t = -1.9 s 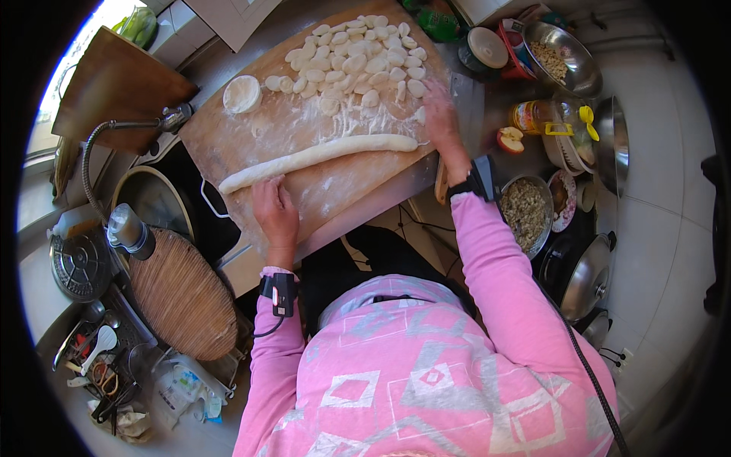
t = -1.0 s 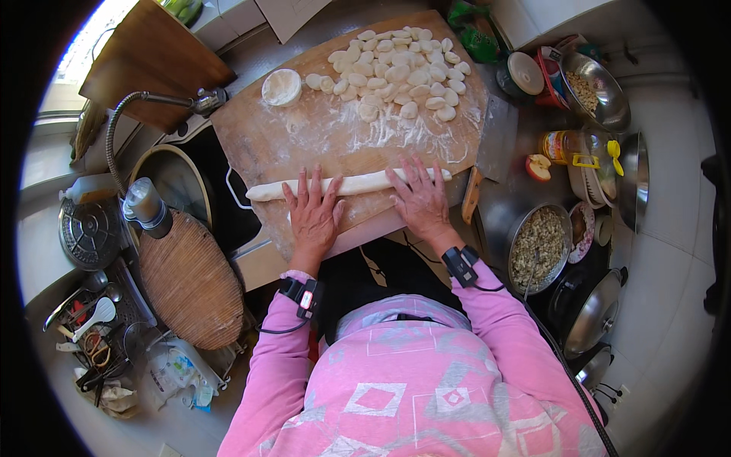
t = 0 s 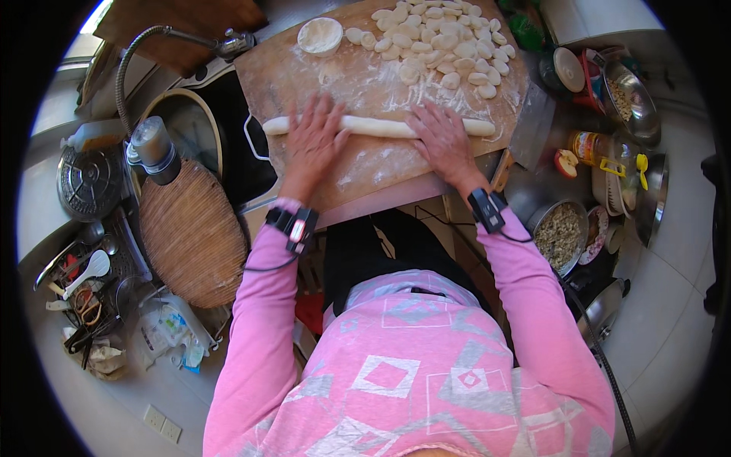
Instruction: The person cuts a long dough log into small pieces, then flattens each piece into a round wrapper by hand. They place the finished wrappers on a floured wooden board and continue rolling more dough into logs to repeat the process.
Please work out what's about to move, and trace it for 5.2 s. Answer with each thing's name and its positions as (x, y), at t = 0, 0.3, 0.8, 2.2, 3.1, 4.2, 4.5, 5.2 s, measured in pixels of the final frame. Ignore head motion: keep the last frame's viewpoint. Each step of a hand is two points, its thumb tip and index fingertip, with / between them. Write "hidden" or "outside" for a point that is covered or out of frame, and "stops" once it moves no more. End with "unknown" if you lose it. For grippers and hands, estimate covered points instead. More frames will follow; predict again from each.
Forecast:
long dough log: (379, 128) (396, 117) (401, 138) (398, 120) (400, 129) (398, 104) stops
left hand: (346, 130)/(344, 101) (335, 126)/(331, 99) (359, 162)/(357, 131) (365, 125)/(362, 97) (311, 127)/(306, 101) (408, 84)/(395, 70) (380, 72)/(371, 66) (370, 88)/(370, 84)
right hand: (415, 136)/(410, 114) (454, 125)/(444, 108) (366, 160)/(362, 128) (412, 139)/(420, 104) (459, 142)/(476, 112) (453, 99)/(454, 95) (452, 104)/(454, 102) (449, 95)/(451, 91)

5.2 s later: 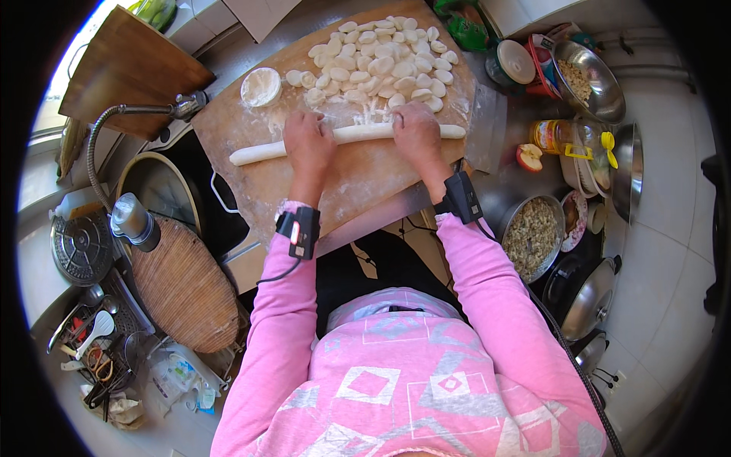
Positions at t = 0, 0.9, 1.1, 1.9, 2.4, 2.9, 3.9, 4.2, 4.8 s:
small dough piece: hidden (351, 115) (351, 126) (351, 148) (307, 103) (305, 59) hidden hidden hidden
small dough piece: hidden hidden hidden hidden hidden hidden (348, 75) (383, 105) (335, 125)
left hand: (320, 125)/(319, 121) (353, 112)/(358, 107) (345, 120)/(356, 112) (348, 139)/(353, 133) (314, 103)/(308, 89) (300, 47)/(302, 45) (347, 74)/(348, 64) (378, 105)/(380, 93) (334, 121)/(336, 112)
right hand: (397, 116)/(399, 112) (366, 118)/(360, 105) (364, 122)/(355, 114) (358, 146)/(361, 146) (379, 141)/(376, 140) (406, 150)/(403, 149) (410, 123)/(405, 121) (391, 103)/(392, 100) (411, 130)/(405, 127)

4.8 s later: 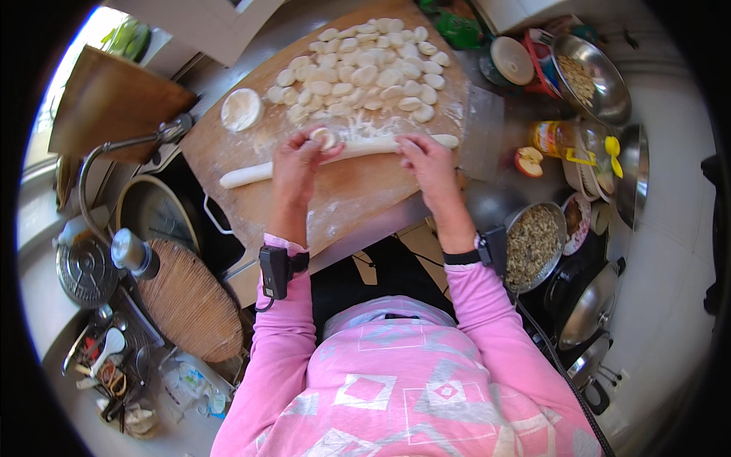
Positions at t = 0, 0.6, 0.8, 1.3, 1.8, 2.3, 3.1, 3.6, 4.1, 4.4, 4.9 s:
long dough log: (343, 150) (343, 150) (343, 150) (343, 150) (343, 150) (343, 150) (340, 147) (341, 141) (338, 177) (330, 141) (336, 154)
small dough piece: (323, 138) (235, 140) (235, 138) (231, 142) (227, 146) (237, 153) hidden hidden hidden hidden hidden
left hand: (320, 137)/(322, 126) (231, 141)/(221, 137) (239, 140)/(225, 133) (224, 121)/(202, 110) (196, 125)/(199, 119) (237, 144)/(228, 145) (374, 158)/(366, 129) (332, 157)/(325, 128) (272, 204)/(262, 180) (277, 157)/(266, 138) (315, 180)/(305, 151)
right hand: (401, 142)/(395, 138) (395, 158)/(388, 157) (393, 159)/(386, 158) (386, 168)/(380, 165) (385, 178)/(378, 174) (387, 192)/(383, 190) (384, 148)/(390, 121) (385, 137)/(389, 107) (363, 194)/(352, 166) (335, 137)/(330, 106) (334, 176)/(333, 139)

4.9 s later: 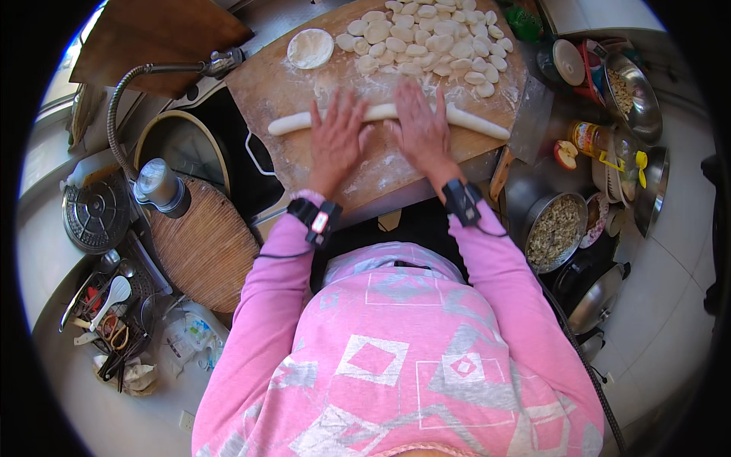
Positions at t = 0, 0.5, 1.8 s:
left hand: (369, 132)/(364, 102) (331, 134)/(326, 108) (464, 116)/(464, 102)
right hand: (388, 131)/(393, 95) (412, 130)/(412, 99) (493, 160)/(519, 141)

